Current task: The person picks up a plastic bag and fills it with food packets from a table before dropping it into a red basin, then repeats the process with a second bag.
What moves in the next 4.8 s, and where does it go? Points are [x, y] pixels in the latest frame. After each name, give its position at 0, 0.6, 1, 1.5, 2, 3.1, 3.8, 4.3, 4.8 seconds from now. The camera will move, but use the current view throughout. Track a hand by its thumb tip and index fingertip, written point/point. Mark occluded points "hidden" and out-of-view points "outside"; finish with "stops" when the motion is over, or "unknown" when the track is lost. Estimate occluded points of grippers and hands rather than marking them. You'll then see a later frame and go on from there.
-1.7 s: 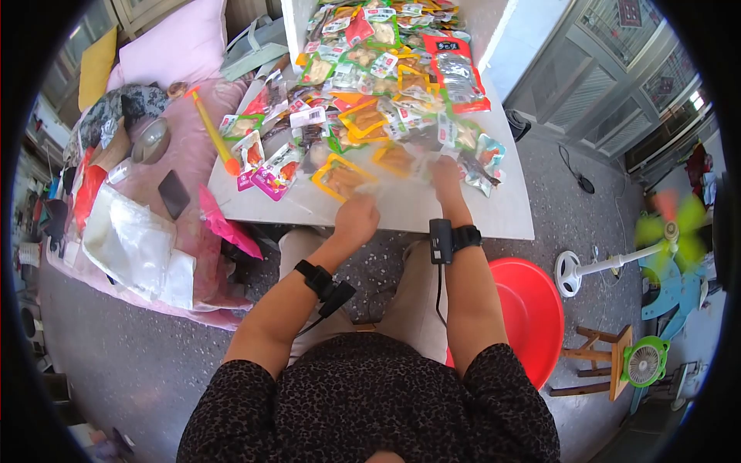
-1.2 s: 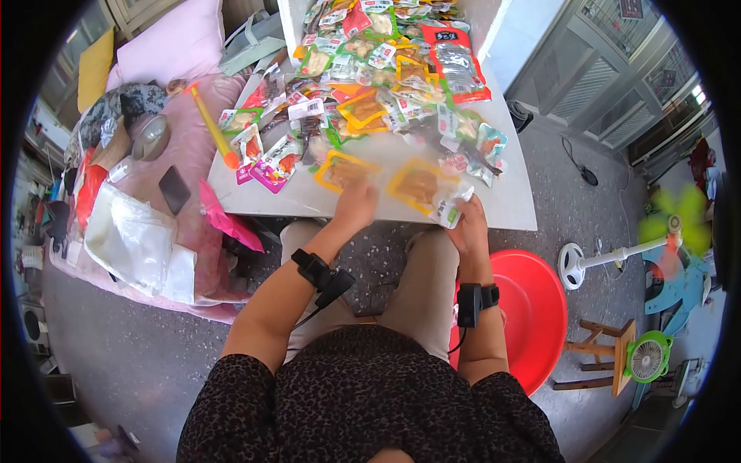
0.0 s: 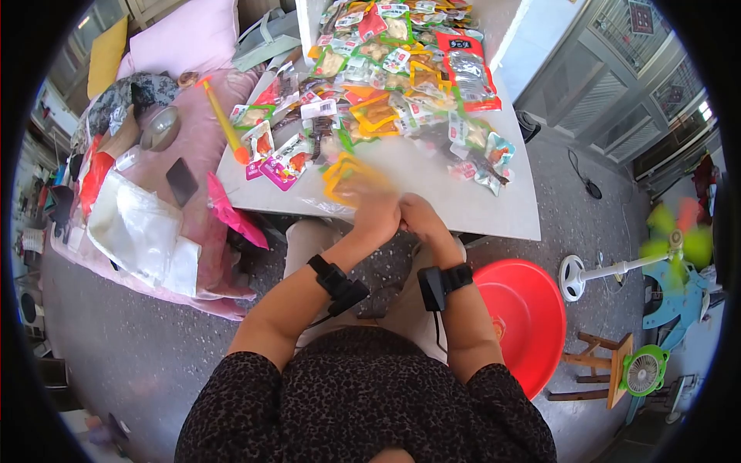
clear plastic zip bag: [359, 188] [365, 199] [365, 199] [365, 199] [365, 199] [352, 189] [351, 189] [354, 188] [344, 187]
yellow food packet: [379, 113] [379, 113] [383, 112] [372, 113] [396, 196] [443, 220] [417, 217] [392, 201] [364, 187]
left hand: [397, 204]/[392, 205] [362, 133]/[361, 129] [363, 112]/[361, 107] [363, 109]/[360, 110] [358, 173]/[358, 167] [392, 212]/[384, 210] [388, 208]/[384, 207] [392, 207]/[390, 203] [388, 217]/[385, 213]
right hand: [397, 206]/[395, 211] [412, 197]/[410, 193] [412, 198]/[410, 192] [415, 197]/[412, 192] [426, 214]/[432, 185] [464, 227]/[463, 220] [441, 213]/[437, 207] [418, 199]/[411, 193] [397, 213]/[393, 211]

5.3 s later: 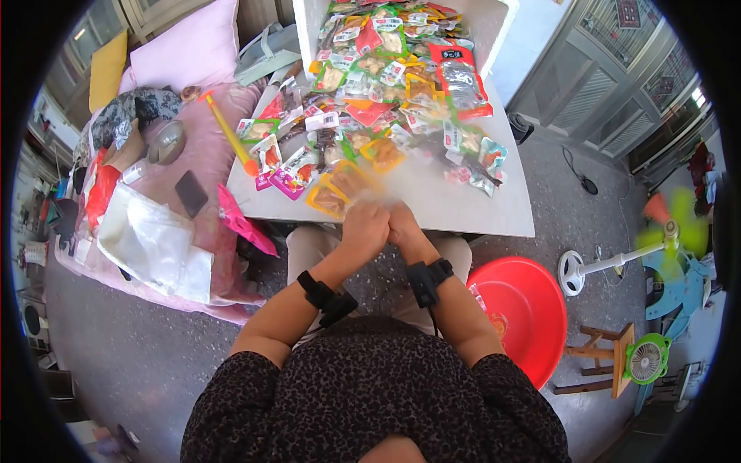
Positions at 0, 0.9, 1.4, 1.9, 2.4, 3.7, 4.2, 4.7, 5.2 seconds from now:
clear plastic zip bag: [345, 191] [348, 195] [387, 254] [488, 279] [500, 316] [494, 292] stops
yellow food packet: [355, 185] [352, 187] [397, 269] [486, 286] hidden hidden hidden hidden hidden
clear plastic zip bag: hidden hidden hidden hidden hidden hidden hidden [149, 234] [192, 181]
left hand: [385, 223]/[382, 219] [362, 233]/[370, 220] [358, 215]/[373, 214] [385, 238]/[394, 235] [325, 260]/[328, 251] [237, 235]/[227, 224] [177, 255]/[168, 247] [142, 246]/[144, 247] [220, 204]/[218, 200]
right hand: [381, 204]/[370, 196] [423, 208]/[425, 204] [418, 240]/[412, 210] [512, 281]/[508, 276] [511, 312]/[511, 314] [438, 257]/[442, 250] [433, 253]/[435, 246] [434, 255]/[436, 247] [431, 247]/[431, 242]

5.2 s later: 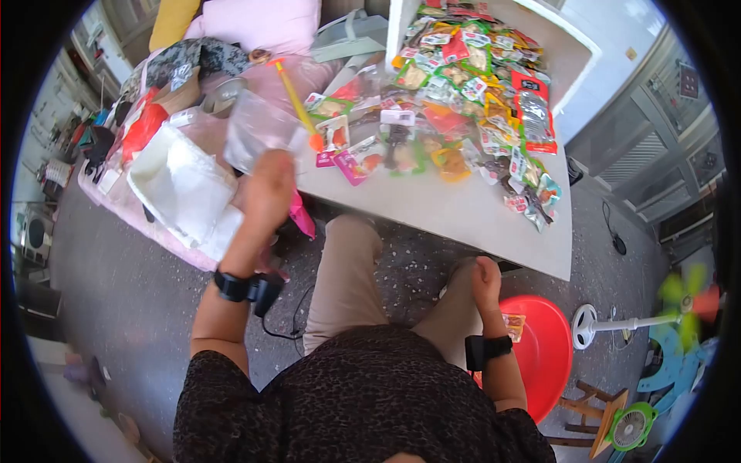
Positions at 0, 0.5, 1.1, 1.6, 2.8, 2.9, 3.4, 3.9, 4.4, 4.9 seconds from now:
clear plastic zip bag: [264, 133] [384, 193] [396, 198] [399, 218] [399, 189] [399, 189] [404, 187] [406, 189] [407, 192] [415, 203]
clear packet of dark meat: hidden hidden hidden hidden [493, 173] [493, 169] [473, 186] [485, 195] [484, 206] [460, 243]
left hand: [289, 165]/[288, 161] [411, 197]/[408, 199] [424, 227]/[420, 223] [424, 224]/[428, 228] [412, 208]/[409, 206] [413, 208]/[409, 207] [414, 208]/[411, 207] [417, 210]/[413, 209] [423, 214]/[419, 212] [441, 223]/[436, 220]
right hand: [478, 267]/[479, 262] [416, 210]/[411, 209] [427, 215]/[423, 216] [434, 221]/[429, 222] [485, 184]/[487, 184] [486, 180]/[487, 179] [465, 201]/[461, 198] [499, 214]/[498, 213] [498, 229]/[504, 224] [477, 254]/[481, 244]

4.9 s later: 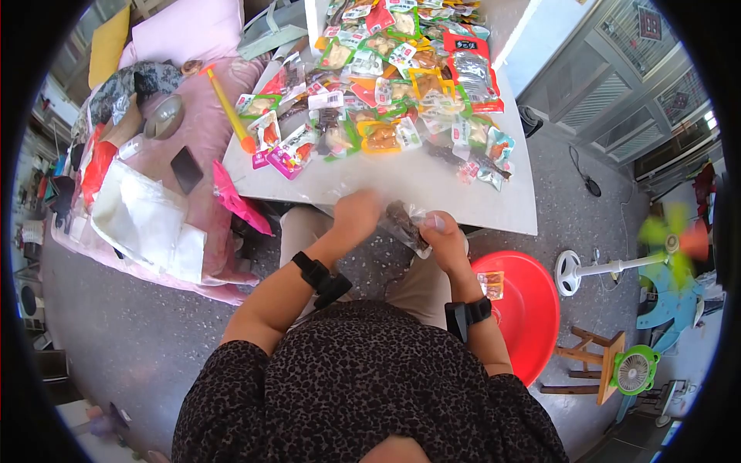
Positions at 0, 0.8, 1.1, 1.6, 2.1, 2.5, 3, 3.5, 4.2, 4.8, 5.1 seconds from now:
clear plastic zip bag: [347, 188] [350, 169] [345, 168] [340, 164] [336, 163] [336, 163] [342, 169] [342, 169] [338, 177] [342, 165] [336, 166]
clear packet of dark meat: [402, 220] [352, 165] [343, 163] [339, 160] [337, 160] [337, 160] [341, 164] [339, 164] [335, 166] [340, 156] [336, 157]
clear packet of dark meat: [441, 153] [441, 153] [441, 153] [445, 161] [409, 205] [413, 196] [424, 213] [397, 213] [339, 182] [337, 172] [332, 174]
left hand: [379, 202]/[373, 200] [387, 203]/[383, 201] [374, 201]/[370, 201] [386, 203]/[380, 185] [404, 201]/[408, 189] [398, 201]/[398, 194] [369, 215]/[363, 209] [379, 207]/[375, 206] [377, 218]/[375, 217] [381, 195]/[378, 195] [379, 200]/[376, 200]
right hand: [423, 227]/[427, 216] [397, 185]/[394, 183] [461, 181]/[464, 170] [460, 179]/[461, 174] [450, 198]/[469, 180] [434, 222]/[432, 217] [440, 235]/[442, 233] [415, 221]/[416, 220] [383, 197]/[380, 199] [514, 173]/[525, 175] [496, 171]/[498, 173]

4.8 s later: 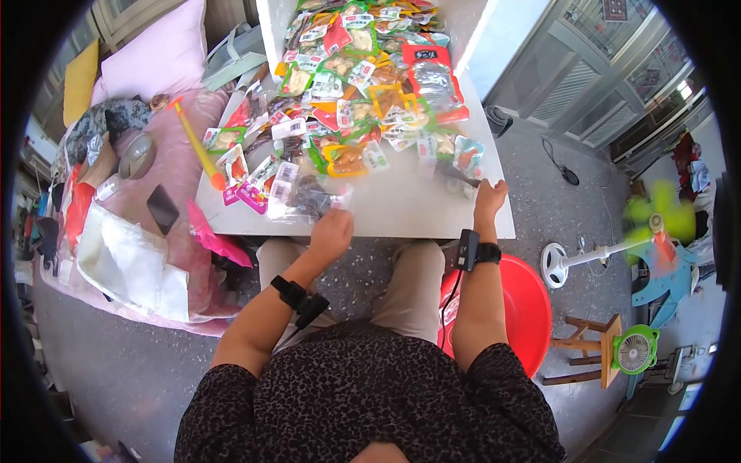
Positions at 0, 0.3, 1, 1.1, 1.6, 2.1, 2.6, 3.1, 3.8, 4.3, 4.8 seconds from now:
clear plastic zip bag: [308, 196] [303, 198] [308, 205] [308, 204] [308, 206] [309, 209] [305, 205] [302, 203] [341, 248] [361, 263] [374, 285]
clear packet of dark meat: [456, 175] [445, 174] [387, 231] [383, 231] [330, 212] [308, 212] [303, 207] [302, 204] hidden hidden hidden
left hand: [350, 221]/[347, 221] [349, 226]/[346, 226] [349, 234]/[346, 233] [349, 236]/[346, 235] [349, 238]/[345, 237] [349, 242]/[347, 241] [344, 245]/[341, 244] [334, 251]/[337, 239] [311, 212]/[310, 211] [334, 239]/[340, 216] [366, 277]/[371, 256]
right hand: [485, 180]/[496, 180] [466, 180]/[468, 182] [420, 232]/[420, 229] [416, 230]/[416, 228] [367, 222]/[367, 221] [352, 219]/[354, 224] [344, 209]/[341, 212] [364, 220]/[361, 220] [376, 248]/[372, 210] [397, 237]/[398, 234] [404, 257]/[407, 255]

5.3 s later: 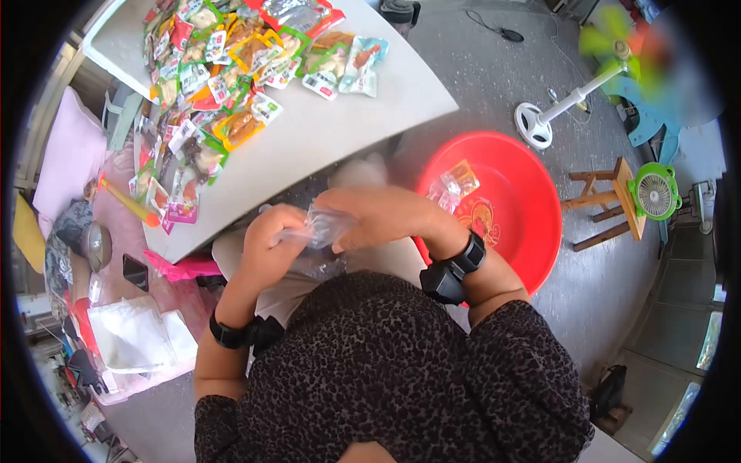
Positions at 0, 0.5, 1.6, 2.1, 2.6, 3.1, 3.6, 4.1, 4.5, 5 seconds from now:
clear plastic zip bag: [320, 237] [424, 195] [431, 205] [431, 205] [431, 205] [431, 205] [431, 205] [431, 205] [431, 205] hidden
clear plastic zip bag: hidden hidden hidden hidden hidden [134, 330] [129, 249] [174, 230] [175, 230] [180, 214]
clear packet of dark meat: [191, 145] [191, 145] [191, 145] [191, 145] [191, 145] [191, 145] [191, 145] [191, 145] [191, 144] [234, 175]
left hand: [308, 234]/[302, 230] [334, 199]/[331, 182] [270, 259]/[267, 252] [148, 316]/[140, 316] [155, 332]/[141, 332] [129, 346]/[133, 347] [153, 241]/[150, 237] [194, 209]/[193, 210] [193, 210]/[192, 211] [209, 207]/[203, 199]
right hand: [338, 241]/[328, 216] [450, 183]/[450, 183] [461, 233]/[461, 231] [359, 177]/[358, 167] [340, 192]/[336, 184] [342, 191]/[338, 184] [319, 189]/[316, 179] [215, 179]/[213, 163] [204, 184]/[199, 180] [278, 188]/[274, 185]

